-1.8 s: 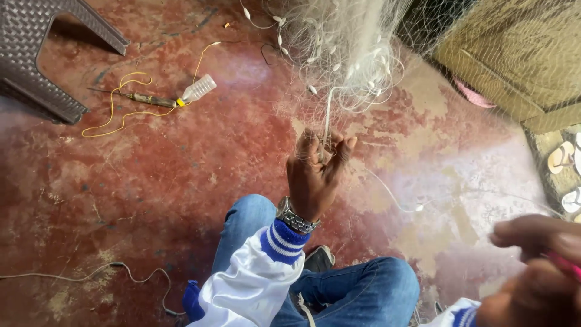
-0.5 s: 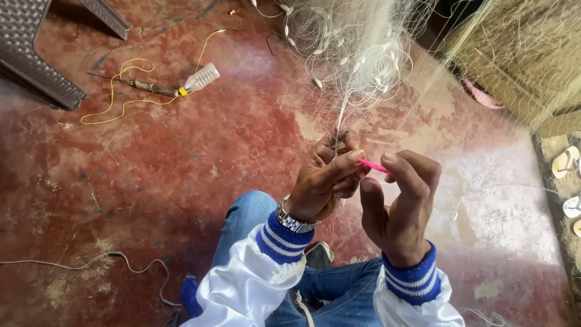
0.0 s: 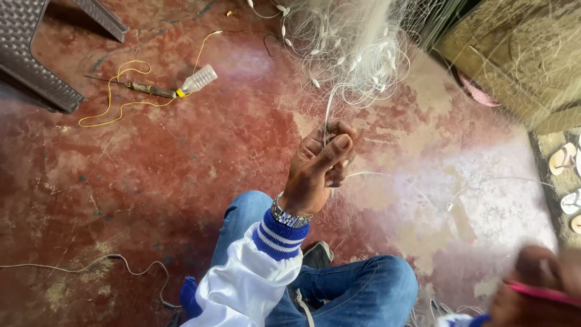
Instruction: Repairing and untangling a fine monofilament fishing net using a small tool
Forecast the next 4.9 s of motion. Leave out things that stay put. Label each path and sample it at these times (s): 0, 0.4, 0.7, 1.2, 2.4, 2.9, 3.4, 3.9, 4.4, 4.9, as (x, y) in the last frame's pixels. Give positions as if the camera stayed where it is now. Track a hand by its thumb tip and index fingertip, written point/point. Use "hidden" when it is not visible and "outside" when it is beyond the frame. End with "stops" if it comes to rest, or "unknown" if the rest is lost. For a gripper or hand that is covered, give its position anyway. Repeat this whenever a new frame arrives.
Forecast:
pink netting needle: (543, 293) (492, 300) (421, 298) (333, 298) (310, 147) (319, 158) (341, 207) (318, 202) (321, 204) (329, 202)
pink-handled scissors: hidden hidden hidden hidden hidden hidden (310, 309) (375, 217) (372, 215) (380, 214)
monofilament fishing net with white weighted cord: (328, 111) (331, 116) (329, 115) (330, 114) (276, 93) (292, 101) (319, 129) (299, 123) (301, 128) (307, 128)
left hand: (346, 140)/(350, 142) (351, 145)/(359, 148) (350, 144)/(356, 146) (352, 148)/(359, 149) (291, 126)/(299, 123) (297, 134)/(309, 133) (325, 192)/(336, 186) (301, 186)/(312, 181) (306, 186)/(317, 183) (315, 189)/(328, 185)
right hand: (559, 252)/(528, 234) (480, 279)/(477, 271) (407, 282)/(403, 262) (324, 293)/(320, 280) unknown

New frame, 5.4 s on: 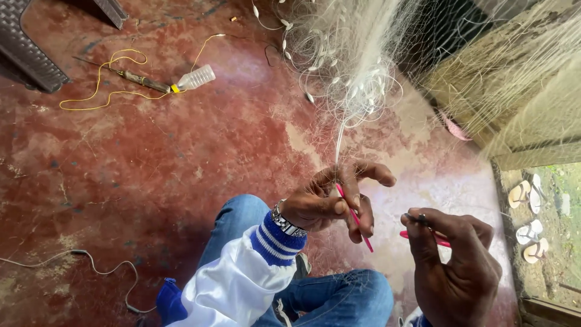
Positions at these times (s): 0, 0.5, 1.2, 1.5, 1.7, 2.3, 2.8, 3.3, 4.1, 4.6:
pink netting needle: (355, 217) (358, 217) (365, 219) (365, 219) (357, 197) (361, 186) (372, 196) (375, 204) outside outside
pink-handled scissors: (427, 231) (413, 227) (404, 228) (407, 223) (440, 286) (379, 314) outside hidden hidden hidden
monofilament fishing net with white weighted cord: (339, 144) (343, 146) (349, 150) (349, 148) (335, 133) (340, 128) (349, 134) (350, 141) (381, 275) (343, 249)
left hand: (344, 210)/(356, 204) (353, 212)/(363, 206) (360, 220)/(371, 217) (362, 219)/(372, 215) (353, 191)/(360, 187) (353, 173)/(356, 166) (364, 186)/(370, 181) (366, 195)/(373, 189) outside (362, 312)/(364, 287)
right hand: (413, 221)/(415, 215) (396, 221)/(401, 214) (396, 220)/(400, 212) (398, 220)/(401, 209) (460, 286)/(465, 258) (374, 312)/(379, 309) (403, 294)/(430, 293) (389, 241)/(405, 226) outside outside

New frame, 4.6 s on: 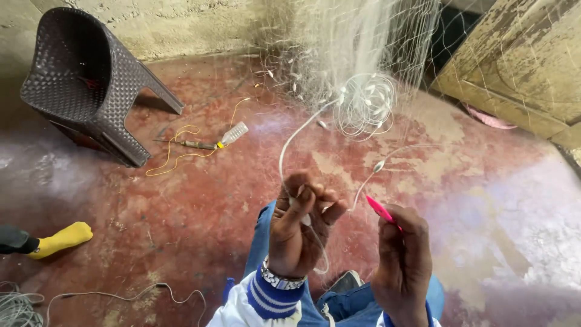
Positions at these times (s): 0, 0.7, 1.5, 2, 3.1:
pink netting needle: (383, 212) (422, 234) (412, 240) (415, 235) (379, 212)
monofilament fishing net with white weighted cord: (283, 153) (334, 166) (311, 165) (327, 166) (331, 170)
left hand: (309, 196)/(307, 179) (345, 206)/(357, 198) (324, 188)/(329, 192) (326, 187)/(339, 202) (357, 207)/(347, 211)
right hand: (391, 230)/(386, 210) (404, 235)/(401, 225) (394, 237)/(394, 229) (405, 235)/(398, 225) (392, 231)/(398, 219)

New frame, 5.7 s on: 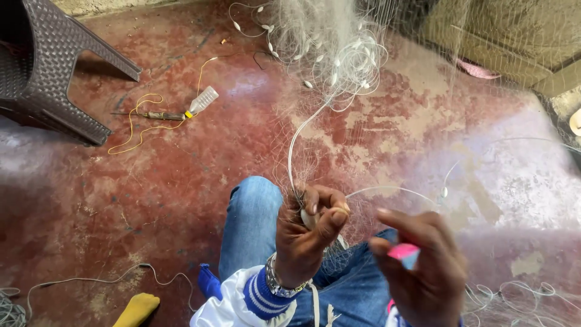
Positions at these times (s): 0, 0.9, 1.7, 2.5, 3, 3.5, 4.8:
pink netting needle: (404, 252) (389, 217) (370, 200) (324, 284) (426, 255) hidden (337, 251)
monofilament fishing net with white weighted cord: (290, 159) (274, 157) (274, 156) (273, 150) (277, 151) (271, 146) (256, 155)
left hand: (339, 212)/(314, 216) (320, 206)/(299, 210) (326, 208)/(300, 209) (322, 191)/(297, 196) (324, 194)/(298, 199) (315, 184)/(293, 193) (290, 190)/(289, 206)
right hand: (377, 242)/(390, 218) (359, 215)/(355, 209) (367, 209)/(367, 192) (328, 286)/(310, 279) (417, 276)/(455, 235) (414, 323)/outside (352, 260)/(331, 239)

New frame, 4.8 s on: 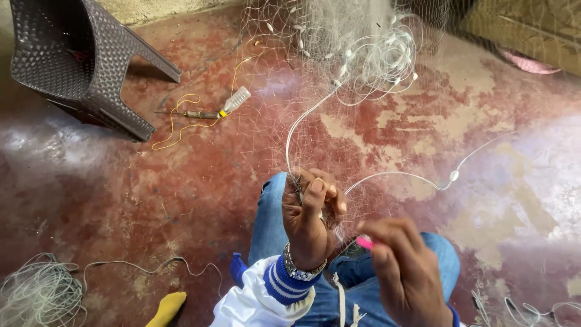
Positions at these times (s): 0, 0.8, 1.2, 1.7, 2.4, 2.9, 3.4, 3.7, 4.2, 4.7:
pink netting needle: (365, 243) (347, 203) (514, 305) (466, 315) (577, 319) (380, 184) (405, 161) (411, 169) (464, 214) (377, 270)
monofilament fishing net with white weighted cord: (288, 147) (308, 151) (299, 146) (291, 147) (287, 145) (290, 147) (308, 150) (319, 150) (288, 133) (302, 137)
left hand: (319, 182)/(318, 197) (343, 194)/(338, 201) (344, 192)/(325, 197) (337, 196)/(316, 199) (336, 192)/(319, 202) (340, 196)/(326, 205) (358, 203)/(345, 208) (368, 202)/(361, 204) (329, 168)/(313, 181) (340, 180)/(322, 184)
right hand: (380, 252)/(359, 232) (356, 215)/(361, 186) (526, 321)/(533, 287) (429, 305)/(420, 295) (535, 310)/(513, 317) (391, 197)/(391, 181) (403, 183)/(430, 148) (417, 170)/(405, 155) (463, 220)/(461, 210) (363, 269)/(353, 253)

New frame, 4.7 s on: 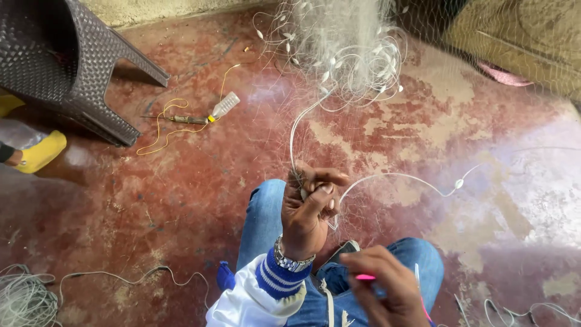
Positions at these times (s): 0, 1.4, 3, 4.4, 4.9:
pink netting needle: (365, 277) (350, 255) (404, 246) (379, 200) (358, 185)
monofilament fishing net with white weighted cord: (291, 145) (298, 151) (280, 144) (306, 151) (312, 150)
left hand: (329, 188)/(311, 192) (337, 202)/(314, 195) (322, 179)/(302, 193) (340, 186)/(334, 192) (346, 187)/(340, 195)
right hand: (352, 276)/(342, 260) (356, 262)/(342, 242) (394, 249)/(392, 229) (375, 193)/(372, 186) (379, 195)/(373, 179)

